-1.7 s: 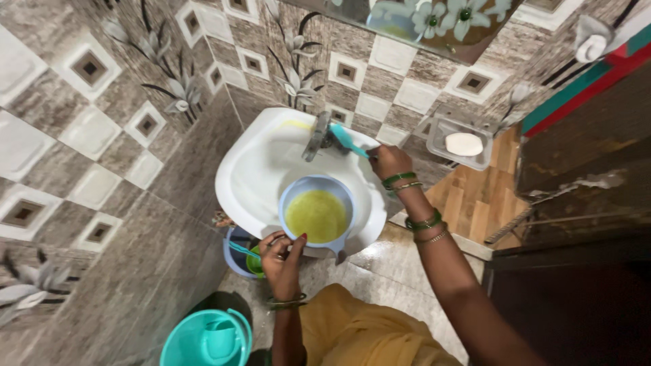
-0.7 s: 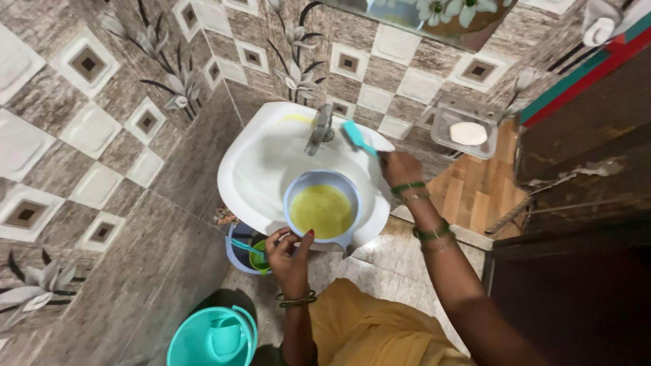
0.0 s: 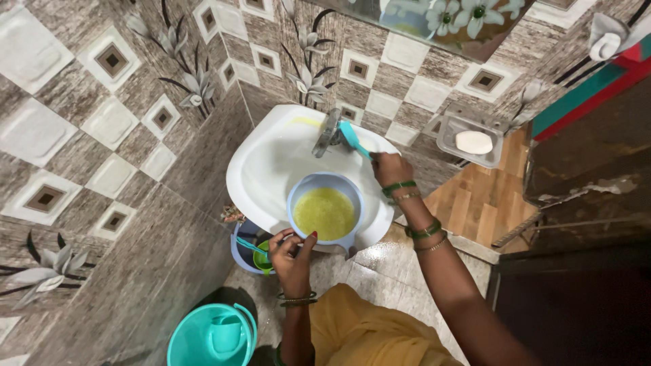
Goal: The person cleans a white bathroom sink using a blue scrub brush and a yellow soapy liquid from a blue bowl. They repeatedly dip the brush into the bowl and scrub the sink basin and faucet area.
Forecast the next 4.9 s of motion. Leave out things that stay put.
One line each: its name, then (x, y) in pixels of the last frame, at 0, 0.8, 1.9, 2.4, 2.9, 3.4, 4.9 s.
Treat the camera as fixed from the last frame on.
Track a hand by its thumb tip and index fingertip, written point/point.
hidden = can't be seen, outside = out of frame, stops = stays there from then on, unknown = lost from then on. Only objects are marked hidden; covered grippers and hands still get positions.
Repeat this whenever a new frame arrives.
light blue plastic bowl: (324, 209) (328, 205) (322, 206) (317, 208) (270, 200) (262, 200) (252, 199)
turquoise scrub brush: (359, 146) (387, 155) (378, 157) (372, 160) (348, 185) (277, 200) (272, 157)
left hand: (314, 236)/(308, 241) (316, 235)/(310, 242) (313, 235)/(293, 232) (297, 233)/(295, 239) (261, 227)/(257, 233) (253, 225)/(250, 231) (247, 227)/(243, 232)
right hand: (376, 162)/(373, 156) (402, 171)/(398, 164) (393, 174)/(388, 165) (388, 173)/(385, 166) (374, 202)/(371, 187) (311, 195)/(303, 193) (293, 148)/(293, 148)

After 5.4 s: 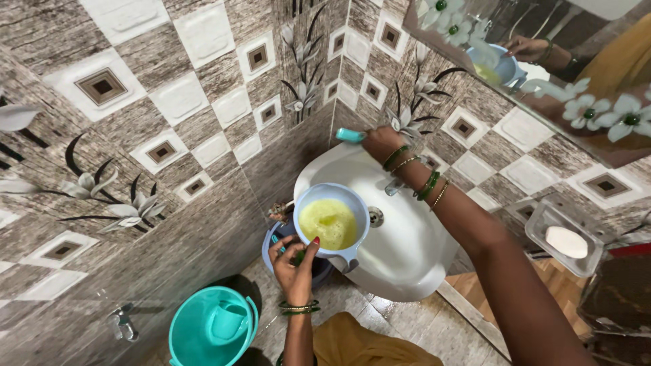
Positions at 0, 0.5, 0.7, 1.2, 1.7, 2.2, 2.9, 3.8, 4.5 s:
turquoise scrub brush: (361, 137) (352, 154) (382, 138) (388, 146) (391, 147) (367, 183) (354, 162) (367, 135) (396, 143)
right hand: (373, 144)/(375, 144) (381, 153)/(383, 155) (397, 143)/(399, 144) (406, 158)/(406, 160) (397, 159)/(399, 161) (393, 191)/(390, 188) (377, 175)/(377, 171) (375, 144)/(375, 144) (412, 147)/(415, 148)

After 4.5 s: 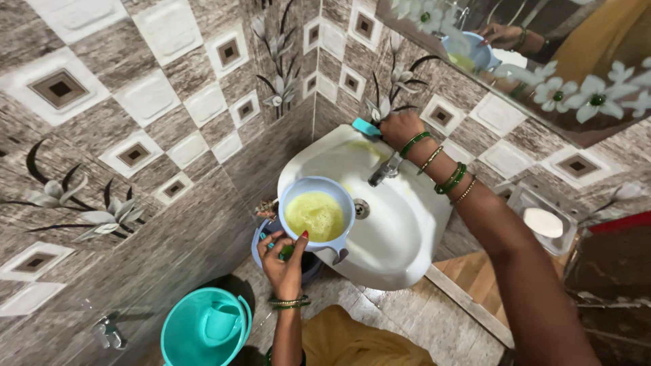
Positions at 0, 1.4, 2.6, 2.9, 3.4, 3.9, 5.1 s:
turquoise scrub brush: (374, 130) (368, 147) (388, 214) (351, 193) (393, 203) (363, 188) (367, 194)
right hand: (390, 133)/(393, 135) (377, 157)/(377, 160) (400, 227)/(398, 227) (365, 214)/(362, 208) (409, 228)/(408, 213) (383, 214)/(381, 201) (375, 215)/(374, 206)

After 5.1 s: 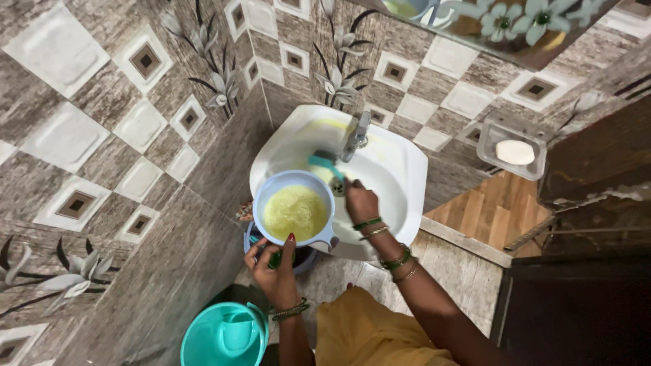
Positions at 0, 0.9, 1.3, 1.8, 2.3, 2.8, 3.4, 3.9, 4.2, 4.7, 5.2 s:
turquoise scrub brush: (336, 172) (364, 169) (366, 171) (347, 167) (342, 164) (353, 168) (375, 189) (330, 167) (353, 173) (366, 187) (344, 172)
right hand: (349, 190)/(346, 182) (380, 191)/(377, 180) (379, 187)/(377, 179) (364, 185)/(362, 175) (359, 184)/(357, 174) (369, 185)/(366, 176) (386, 201)/(383, 199) (352, 191)/(344, 183) (372, 194)/(364, 182) (379, 202)/(372, 195) (363, 190)/(355, 181)

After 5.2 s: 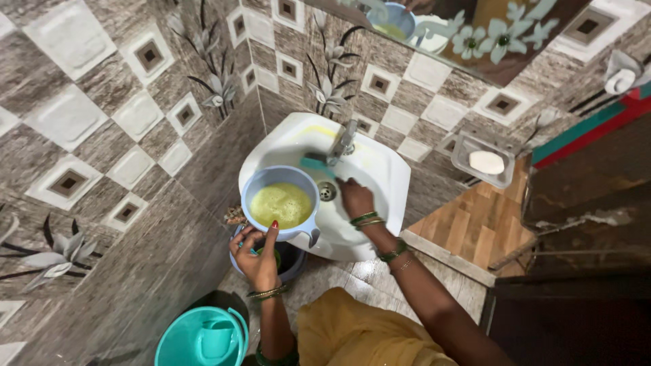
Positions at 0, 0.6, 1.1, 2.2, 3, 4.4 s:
light blue plastic bowl: (281, 201) (278, 202) (260, 216) (206, 251) (216, 240) (267, 228)
turquoise scrub brush: (328, 172) (315, 163) (324, 215) (249, 158) (279, 208) (396, 238)
left hand: (276, 229)/(267, 236) (270, 230)/(265, 238) (251, 250)/(250, 259) (207, 288)/(211, 299) (214, 278)/(217, 288) (257, 264)/(259, 271)
right hand: (344, 190)/(338, 181) (335, 181)/(327, 172) (338, 221)/(334, 213) (271, 165)/(261, 162) (307, 210)/(288, 205) (437, 233)/(417, 225)

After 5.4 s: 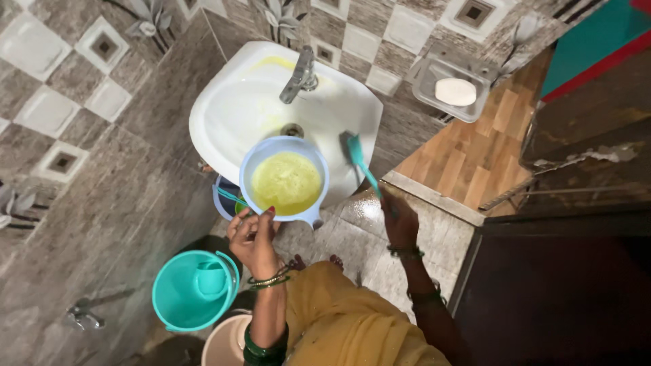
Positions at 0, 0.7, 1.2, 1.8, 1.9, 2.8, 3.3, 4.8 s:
light blue plastic bowl: (285, 178) (313, 173) (330, 175) (333, 171) (333, 171) (312, 171) (305, 168) (255, 164)
turquoise scrub brush: (365, 170) (378, 197) (391, 183) (395, 150) (394, 133) (386, 153) (380, 142) (338, 82)
left hand: (269, 214)/(268, 220) (297, 205)/(295, 213) (308, 204)/(307, 209) (311, 199)/(309, 203) (311, 200)/(310, 204) (288, 200)/(285, 205) (284, 200)/(282, 205) (237, 199)/(236, 204)
right hand: (383, 203)/(384, 192) (405, 224)/(402, 213) (413, 205)/(411, 197) (413, 172)/(410, 158) (412, 160)/(407, 143) (394, 181)/(398, 168) (395, 172)/(391, 156) (359, 108)/(353, 94)

